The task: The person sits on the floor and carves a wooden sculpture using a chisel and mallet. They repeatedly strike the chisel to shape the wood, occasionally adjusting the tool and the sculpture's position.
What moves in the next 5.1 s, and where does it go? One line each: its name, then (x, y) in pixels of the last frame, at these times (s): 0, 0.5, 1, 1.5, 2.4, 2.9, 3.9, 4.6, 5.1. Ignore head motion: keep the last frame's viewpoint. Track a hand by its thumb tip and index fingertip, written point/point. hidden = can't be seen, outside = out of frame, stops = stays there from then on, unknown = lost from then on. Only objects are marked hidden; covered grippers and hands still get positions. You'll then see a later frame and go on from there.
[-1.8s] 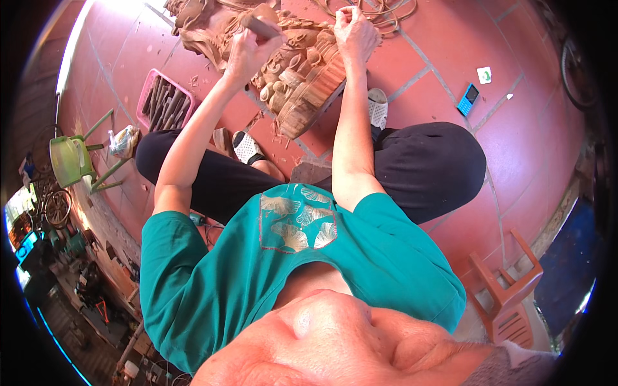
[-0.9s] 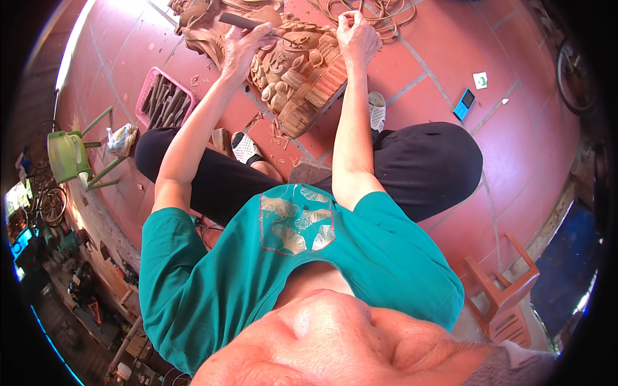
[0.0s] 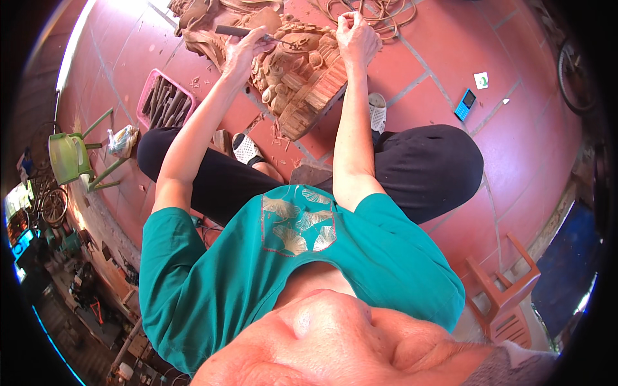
dark-handled carving chisel: (256, 36) (254, 31) (278, 40) (256, 31) (275, 20) (259, 26) (244, 22) (188, 49) (209, 49)
left hand: (262, 28)/(263, 31) (266, 26)/(264, 24) (297, 41)/(288, 40) (259, 24)/(260, 24) (285, 21)/(285, 20) (264, 22)/(267, 22) (247, 17)/(251, 16) (188, 44)/(192, 39) (207, 46)/(211, 44)

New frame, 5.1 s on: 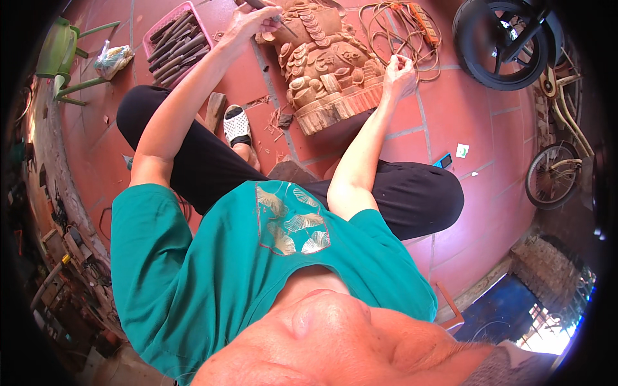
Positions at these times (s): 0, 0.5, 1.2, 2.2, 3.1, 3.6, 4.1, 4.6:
dark-handled carving chisel: (271, 13) (282, 25) (279, 42) (280, 53) (278, 61) (278, 60) (282, 59) (283, 55)
left hand: (274, 9)/(275, 9) (295, 28)/(296, 25) (278, 45)/(277, 38) (279, 57)/(282, 47) (279, 66)/(276, 58) (280, 65)/(277, 59) (285, 64)/(283, 56) (285, 59)/(286, 50)
right hand: (393, 56)/(396, 58) (393, 56)/(395, 58) (393, 55)/(395, 58) (390, 55)/(394, 59) (359, 47)/(362, 48) stops

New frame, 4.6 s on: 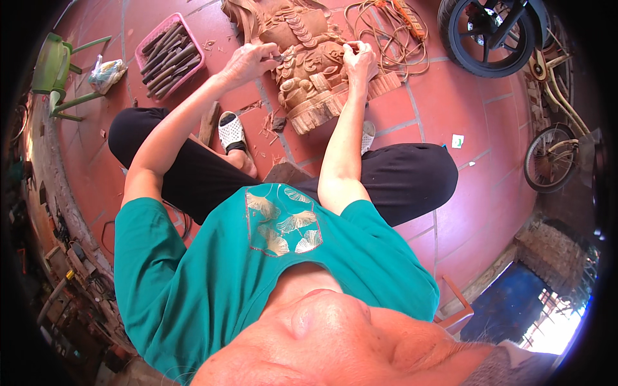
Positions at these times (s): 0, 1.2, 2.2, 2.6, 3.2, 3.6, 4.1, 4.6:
dark-handled carving chisel: (272, 58) (266, 45) (267, 53) (270, 52) (266, 53) (270, 52) stops
left hand: (274, 62)/(274, 53) (267, 49)/(267, 41) (268, 56)/(265, 51) (271, 53)/(270, 53) (265, 55)/(264, 50) (272, 53)/(271, 55) (269, 54)/(263, 49) (275, 54)/(270, 50)

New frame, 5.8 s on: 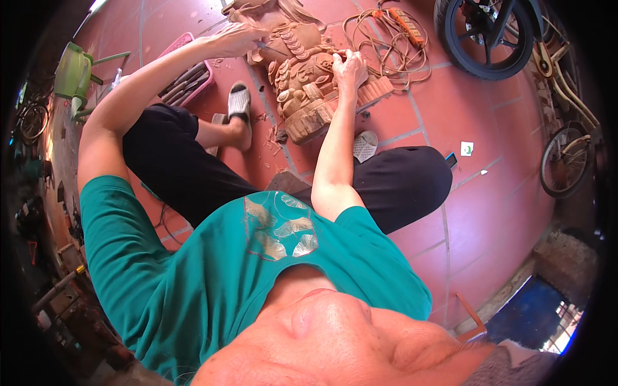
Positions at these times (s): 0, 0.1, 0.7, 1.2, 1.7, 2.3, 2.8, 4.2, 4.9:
dark-handled carving chisel: (261, 44) (260, 44) (264, 52) (270, 52) (267, 52) (268, 49) (266, 56) hidden (289, 47)
left hand: (252, 46)/(262, 41) (254, 48)/(260, 43) (264, 51)/(262, 49) (267, 53)/(265, 49) (266, 52)/(263, 47) (268, 48)/(263, 46) (266, 55)/(260, 57) (293, 31)/(298, 33) (279, 48)/(285, 45)
right hand: (336, 55)/(341, 54) (335, 57)/(340, 56) (383, 66)/(386, 67) (376, 64)/(383, 65) stops

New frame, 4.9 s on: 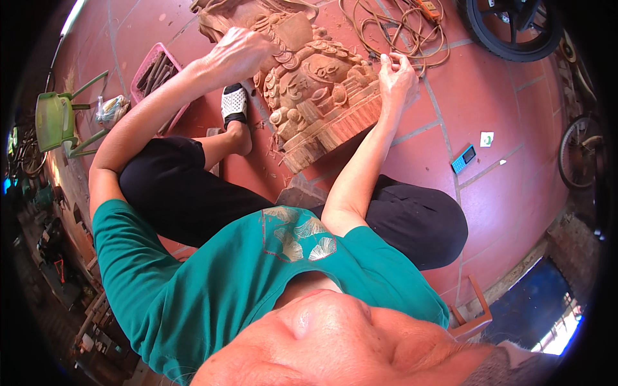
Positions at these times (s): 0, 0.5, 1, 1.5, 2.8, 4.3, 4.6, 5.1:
dark-handled carving chisel: (273, 54) (264, 55) (275, 55) (265, 47) (272, 43) (275, 36) (267, 45) (268, 46)
left hand: (259, 59)/(268, 52) (259, 67)/(275, 53) (269, 63)/(278, 50) (264, 53)/(270, 43) (271, 48)/(278, 37) (273, 40)/(278, 32) (262, 50)/(269, 39) (261, 49)/(269, 42)

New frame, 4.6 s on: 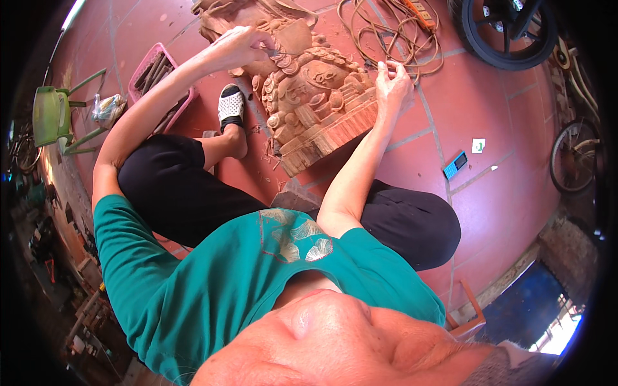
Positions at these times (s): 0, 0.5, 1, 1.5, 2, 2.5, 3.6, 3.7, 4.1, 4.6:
dark-handled carving chisel: (267, 49) (269, 51) (272, 54) (275, 57) (272, 55) (272, 57) hidden hidden hidden (278, 69)
left hand: (263, 54)/(270, 44) (262, 53)/(271, 46) (270, 55)/(270, 49) (267, 62)/(271, 56) (268, 67)/(275, 57) (268, 63)/(271, 56) (281, 73)/(280, 70) (280, 72)/(279, 69) (279, 71)/(278, 67) (269, 83)/(276, 69)

